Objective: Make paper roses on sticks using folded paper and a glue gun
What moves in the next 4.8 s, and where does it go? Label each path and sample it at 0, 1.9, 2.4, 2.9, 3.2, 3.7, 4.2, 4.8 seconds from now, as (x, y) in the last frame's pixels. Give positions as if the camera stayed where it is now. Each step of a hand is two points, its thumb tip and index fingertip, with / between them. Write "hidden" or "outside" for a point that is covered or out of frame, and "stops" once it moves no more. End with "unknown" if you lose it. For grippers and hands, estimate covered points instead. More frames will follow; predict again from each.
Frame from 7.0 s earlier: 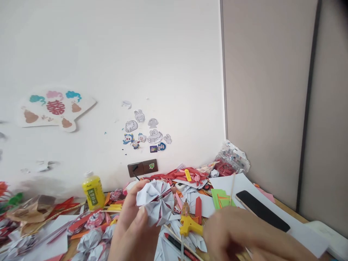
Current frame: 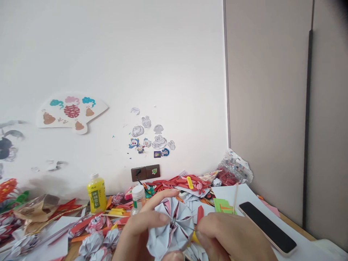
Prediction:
white and pink folded paper rose: hidden hidden hidden hidden (169, 207) (174, 202) (177, 203) (174, 208)

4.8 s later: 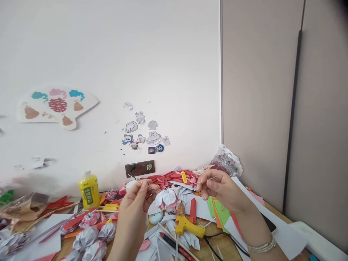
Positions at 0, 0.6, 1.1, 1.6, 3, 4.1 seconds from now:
white and pink folded paper rose: (167, 200) (176, 230) (179, 221) (178, 212) (189, 221) (174, 206)
thin white tie wire: (170, 188) (176, 188) (184, 193) (186, 191) (189, 193) (177, 187)
left hand: (150, 179)/(151, 182) (175, 195)/(178, 207) (189, 204)/(189, 204) (185, 201)/(188, 204) (192, 209)/(199, 210) (175, 197)/(179, 195)
right hand: (206, 183)/(202, 186) (182, 187)/(174, 187) (184, 184)/(186, 193) (191, 178)/(191, 189) (190, 184)/(192, 197) (180, 189)/(171, 183)

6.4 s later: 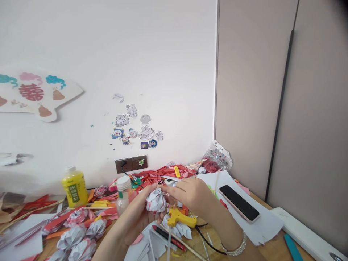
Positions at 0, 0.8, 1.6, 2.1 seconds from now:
white and pink folded paper rose: (156, 201) (161, 202) (157, 193) (157, 195)
thin white tie wire: (165, 188) (166, 185) (168, 179) (164, 182)
left hand: (161, 184)/(167, 190) (167, 184)/(167, 191) (160, 180)/(161, 183) (160, 181)/(162, 186)
right hand: (174, 190)/(164, 187) (172, 186)/(170, 188) (173, 183)/(173, 191) (167, 185)/(165, 193)

